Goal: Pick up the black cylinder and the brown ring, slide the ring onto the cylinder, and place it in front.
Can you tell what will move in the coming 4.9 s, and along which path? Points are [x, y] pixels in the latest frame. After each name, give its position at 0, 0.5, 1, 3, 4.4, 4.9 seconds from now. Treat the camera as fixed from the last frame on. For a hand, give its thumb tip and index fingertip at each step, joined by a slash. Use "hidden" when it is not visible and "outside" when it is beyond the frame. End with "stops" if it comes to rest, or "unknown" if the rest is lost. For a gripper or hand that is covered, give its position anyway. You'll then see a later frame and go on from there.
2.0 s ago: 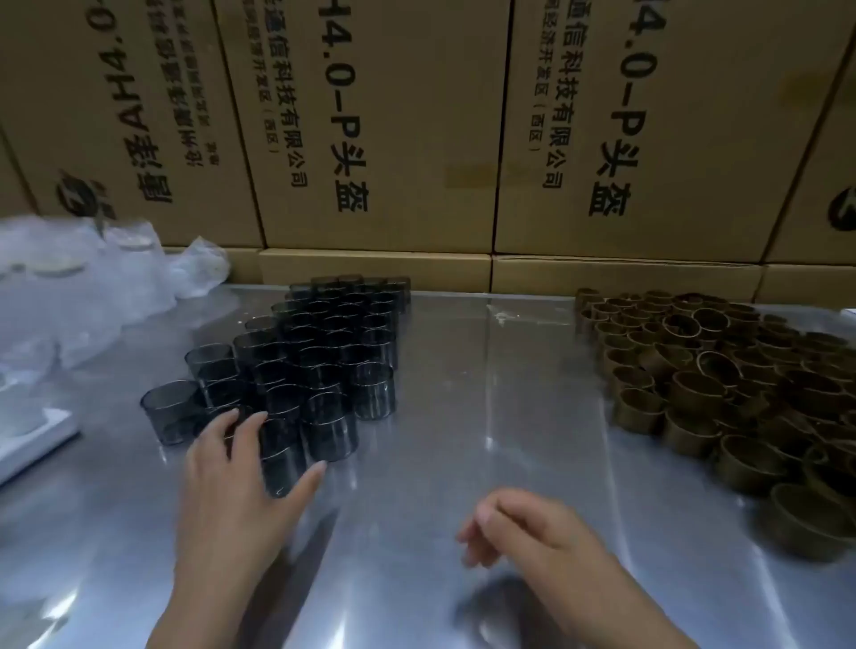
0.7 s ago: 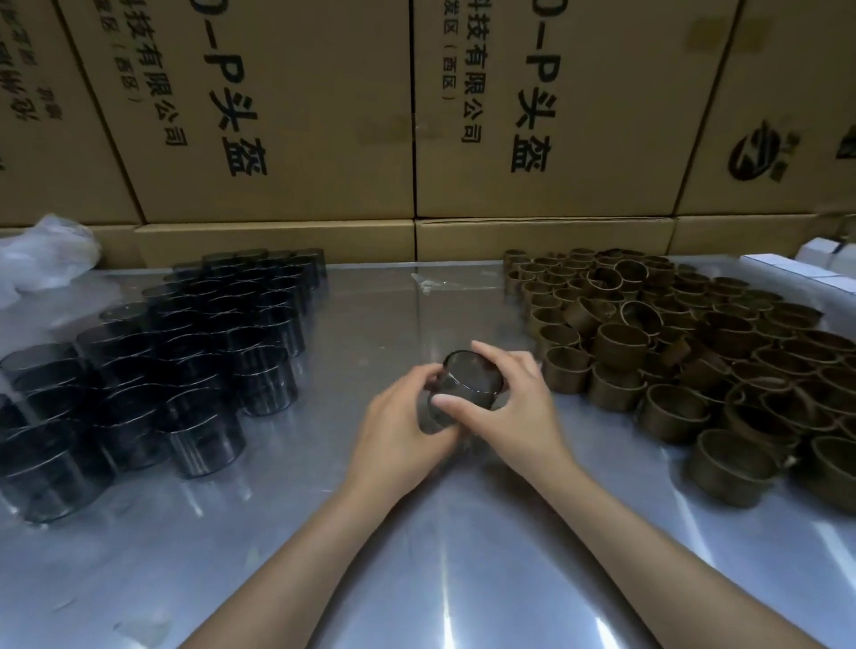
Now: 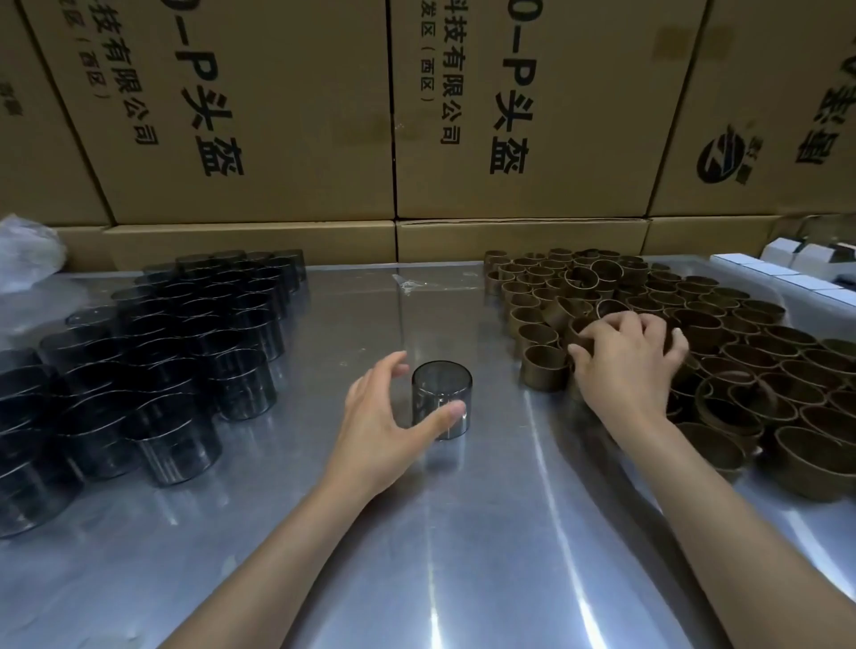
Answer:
black translucent cylinder: [441, 397] [441, 397] [439, 403] [432, 382] [439, 431] [435, 431]
brown ring: [595, 337] [432, 359] [435, 368] [434, 370] [438, 410] [434, 410]
left hand: [460, 404]/[411, 346] [405, 350]/[429, 336] [412, 354]/[443, 351] [413, 347]/[438, 353] [396, 331]/[438, 409] [391, 335]/[435, 401]
right hand: [574, 343]/[582, 331] [415, 380]/[425, 380] [455, 368]/[428, 343] [455, 360]/[424, 367] unknown

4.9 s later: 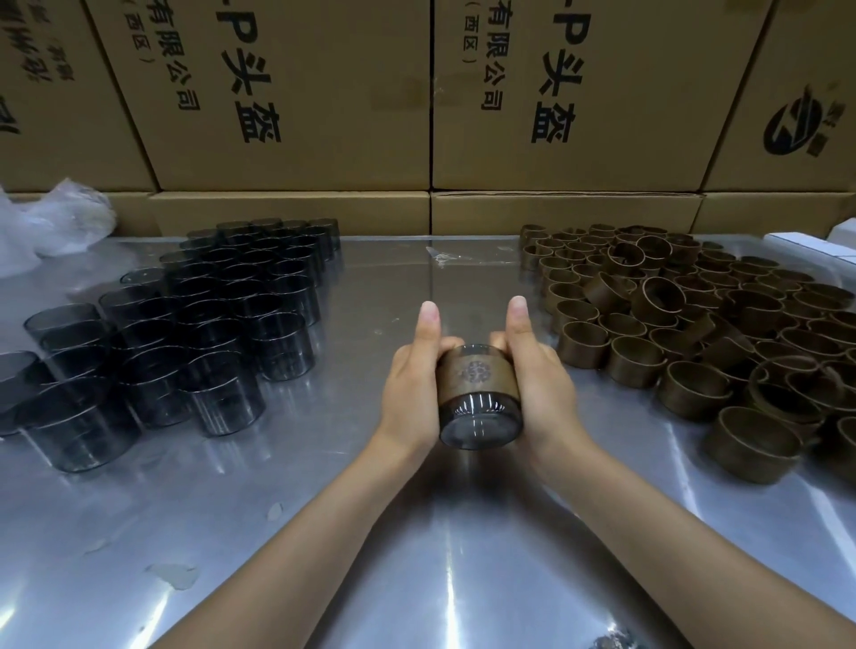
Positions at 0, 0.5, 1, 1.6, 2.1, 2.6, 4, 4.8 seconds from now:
black translucent cylinder: [477, 397] [442, 336] [391, 269] [375, 256] stops
brown ring: [477, 376] [442, 339] [391, 272] [375, 260] stops
brown ring: [583, 344] [583, 344] [583, 344] [583, 344] [583, 344] [583, 344] hidden [477, 328]
left hand: [433, 302]/[474, 369] [461, 349]/[436, 311] [406, 277]/[373, 250] [389, 264]/[346, 243] [426, 367]/[421, 325] [289, 369]/[237, 347] [386, 381]/[408, 347] [473, 329]/[466, 292]

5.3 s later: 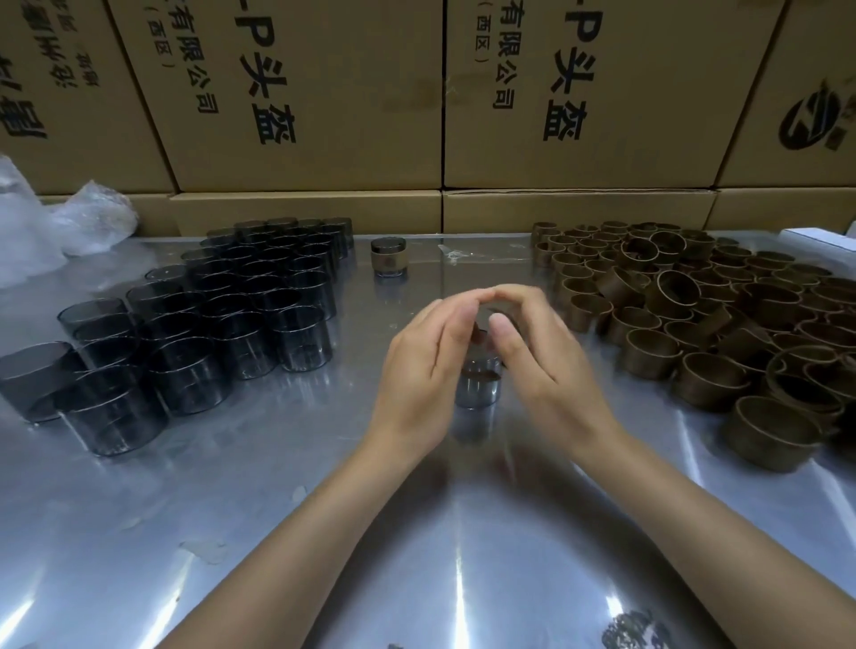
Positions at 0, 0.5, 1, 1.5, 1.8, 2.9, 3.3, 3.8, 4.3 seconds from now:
black translucent cylinder: [477, 379] [483, 375] [475, 368] [486, 345] [492, 342] [477, 338] [475, 340] [490, 333] [491, 395]
brown ring: [483, 328] [484, 336] [474, 329] [484, 309] [492, 306] [480, 312] [476, 325] [489, 348] [490, 369]
left hand: [465, 301]/[500, 289] [472, 333]/[470, 313] [460, 320]/[468, 317] [461, 325]/[480, 314] [460, 308]/[480, 308] [465, 308]/[447, 300] [448, 319]/[474, 326] [466, 326]/[492, 321] [445, 304]/[482, 370]
right hand: [498, 313]/[480, 291] [513, 318]/[478, 335] [491, 322]/[466, 325] [479, 300]/[470, 290] [519, 299]/[482, 302] [506, 299]/[463, 321] [500, 326]/[469, 329] [536, 323]/[472, 322] [499, 301]/[478, 355]

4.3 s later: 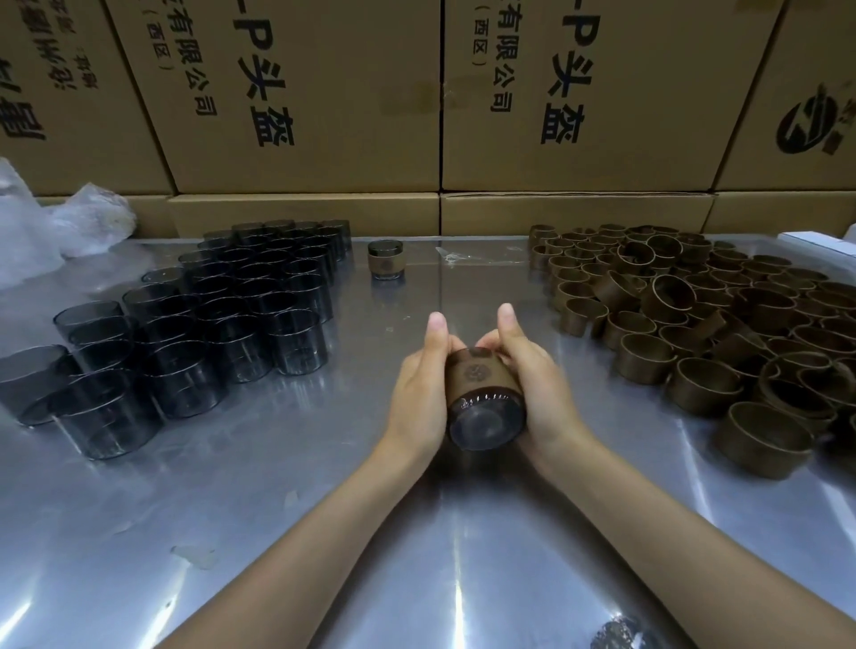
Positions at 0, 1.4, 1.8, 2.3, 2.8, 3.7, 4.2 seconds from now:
black translucent cylinder: [483, 400] [445, 296] [429, 267] [420, 257] [412, 249] stops
brown ring: [481, 375] [445, 302] [430, 270] [421, 260] [413, 252] stops
left hand: [438, 309]/[474, 376] [450, 297]/[437, 293] [432, 271]/[420, 254] [425, 259]/[412, 249] [417, 249]/[406, 238] [460, 287]/[443, 266] [414, 395]/[397, 385]
right hand: [491, 307]/[471, 360] [450, 333]/[465, 323] [438, 340]/[451, 332] [433, 340]/[447, 335] [432, 341]/[439, 333] [445, 337]/[452, 337] [469, 386]/[466, 376]

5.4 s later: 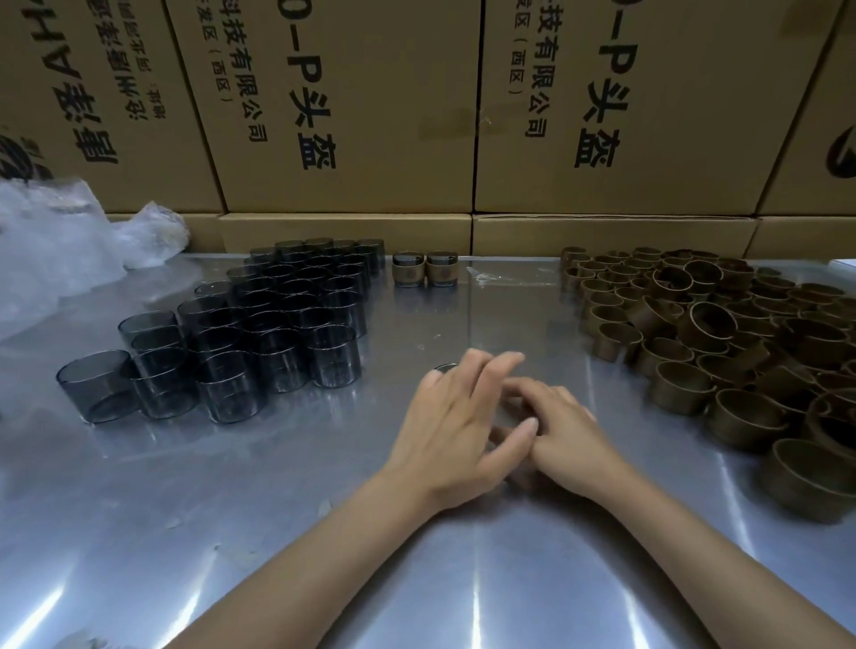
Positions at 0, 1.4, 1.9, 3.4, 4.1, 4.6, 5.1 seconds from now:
black translucent cylinder: [448, 377] [517, 393] [527, 398] [527, 398] [522, 406] [517, 396] [526, 381]
brown ring: [681, 388] [681, 388] hidden [529, 363] [519, 368] [515, 367] [523, 346]
left hand: [534, 419]/[517, 358] [545, 419]/[518, 376] [517, 376]/[498, 350] [524, 354]/[542, 351] [525, 370]/[519, 355] [513, 365]/[514, 367] [485, 347]/[529, 342]
right hand: [488, 424]/[485, 378] [510, 374]/[507, 375] [643, 384]/[661, 359] [511, 387]/[530, 329] [543, 357]/[513, 355] [531, 357]/[510, 356] [536, 329]/[504, 339]

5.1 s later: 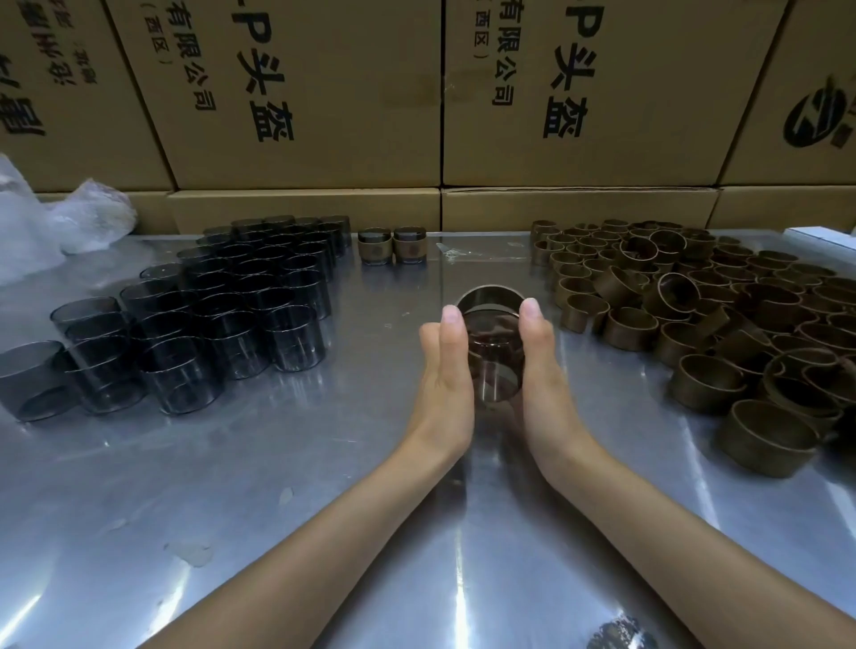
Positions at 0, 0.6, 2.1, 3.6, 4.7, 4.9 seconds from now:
black translucent cylinder: [492, 355] [489, 345] [496, 397] [451, 251] [441, 244] [441, 244]
brown ring: [491, 320] [494, 327] [497, 384] [451, 254] [441, 248] [441, 248]
left hand: [449, 321]/[495, 315] [473, 304]/[472, 314] [462, 305]/[469, 375] [386, 245]/[366, 225] [412, 258]/[386, 226] [419, 271]/[400, 236]
right hand: [500, 300]/[471, 313] [514, 305]/[473, 314] [514, 301]/[522, 373] [441, 249]/[472, 250] [441, 250]/[472, 245] [452, 261]/[466, 253]

